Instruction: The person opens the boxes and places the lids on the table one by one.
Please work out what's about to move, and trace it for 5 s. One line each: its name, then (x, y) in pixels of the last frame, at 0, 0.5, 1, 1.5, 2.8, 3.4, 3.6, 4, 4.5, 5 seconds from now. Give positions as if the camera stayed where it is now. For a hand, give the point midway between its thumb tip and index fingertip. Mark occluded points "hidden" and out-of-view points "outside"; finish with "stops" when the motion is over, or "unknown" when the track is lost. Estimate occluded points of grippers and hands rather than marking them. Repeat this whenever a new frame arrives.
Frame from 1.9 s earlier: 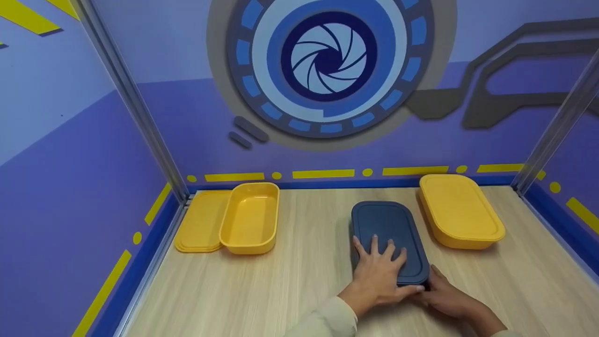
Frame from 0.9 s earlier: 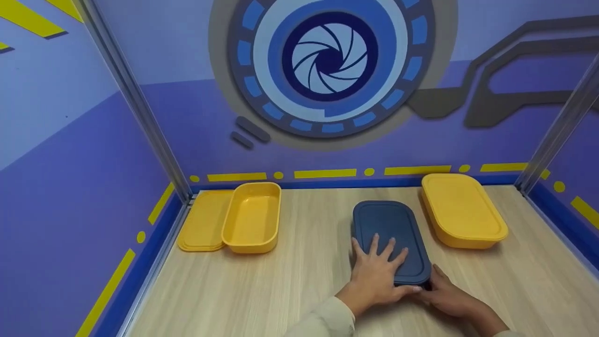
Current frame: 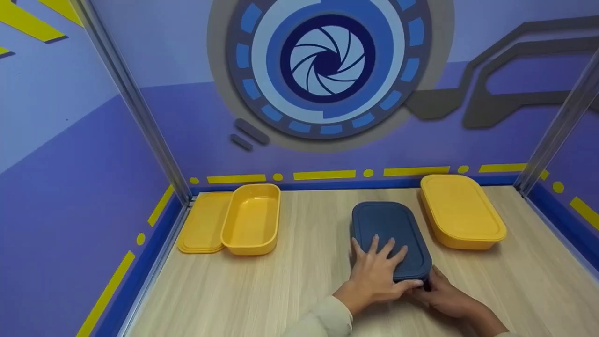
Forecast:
dark blue lid: (390, 240) (391, 239) (390, 238) (390, 238) (330, 206) (322, 217) (319, 224) (317, 231) (314, 230) (309, 224)
left hand: (418, 265) (418, 264) (419, 266) (415, 266) (332, 234) (319, 234) (315, 240) (310, 252) (310, 252) (305, 245)

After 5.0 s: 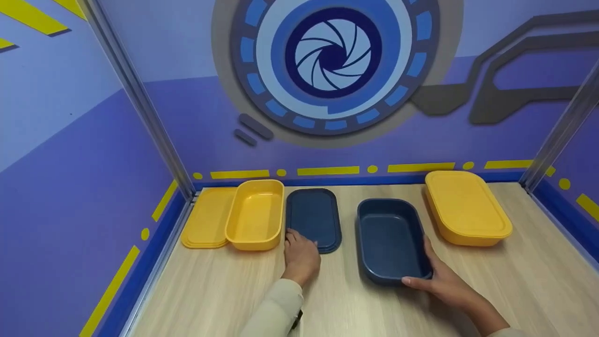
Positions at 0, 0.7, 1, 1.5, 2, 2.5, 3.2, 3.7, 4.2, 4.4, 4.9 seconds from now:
dark blue box: (392, 242) (391, 241) (391, 241) (379, 231) (367, 219) (361, 213) stops
left hand: (309, 241) (308, 237) (308, 238) (308, 239) (315, 243) (316, 251) (321, 254) (327, 258) (326, 259) (328, 261) (336, 266)
right hand: (416, 255) (417, 256) (417, 255) (403, 244) (390, 230) (384, 225) (405, 225) (447, 222) (453, 224) (453, 224) (444, 233)

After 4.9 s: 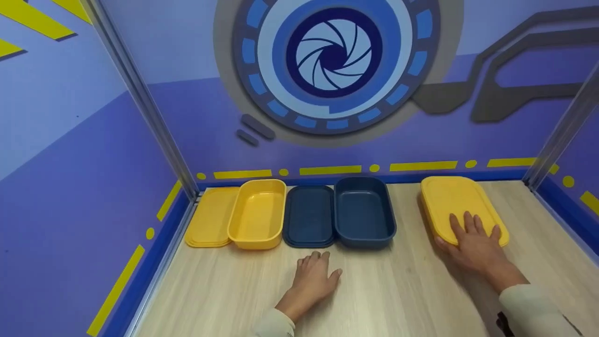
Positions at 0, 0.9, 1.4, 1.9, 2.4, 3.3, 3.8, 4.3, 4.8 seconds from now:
yellow lid: (463, 212) (442, 236) stops
yellow box: (460, 222) (439, 244) stops
left hand: (338, 265) (380, 272) (411, 268) (415, 263) (415, 262) (414, 261) (414, 261) (417, 260) (418, 255)
right hand: (446, 231) (420, 260) (419, 263) (419, 263) (419, 265) (420, 263) stops

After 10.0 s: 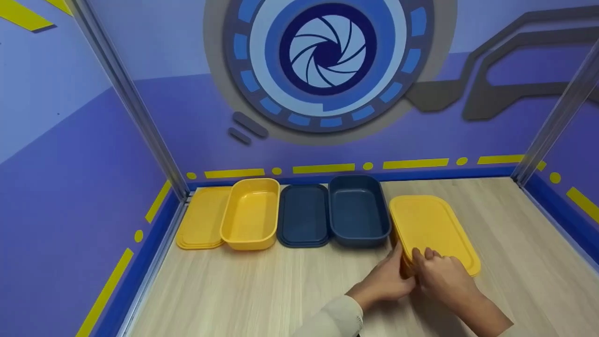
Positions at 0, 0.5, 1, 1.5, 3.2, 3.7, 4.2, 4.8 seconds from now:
yellow lid: (434, 234) (434, 234) (434, 234) (437, 230) (486, 226) (486, 233) stops
left hand: (413, 258) (413, 257) (413, 259) (417, 258) (415, 256) (415, 256) (415, 256) (420, 280)
right hand: (420, 264) (420, 265) (420, 264) (427, 259) (524, 254) (520, 275) unknown

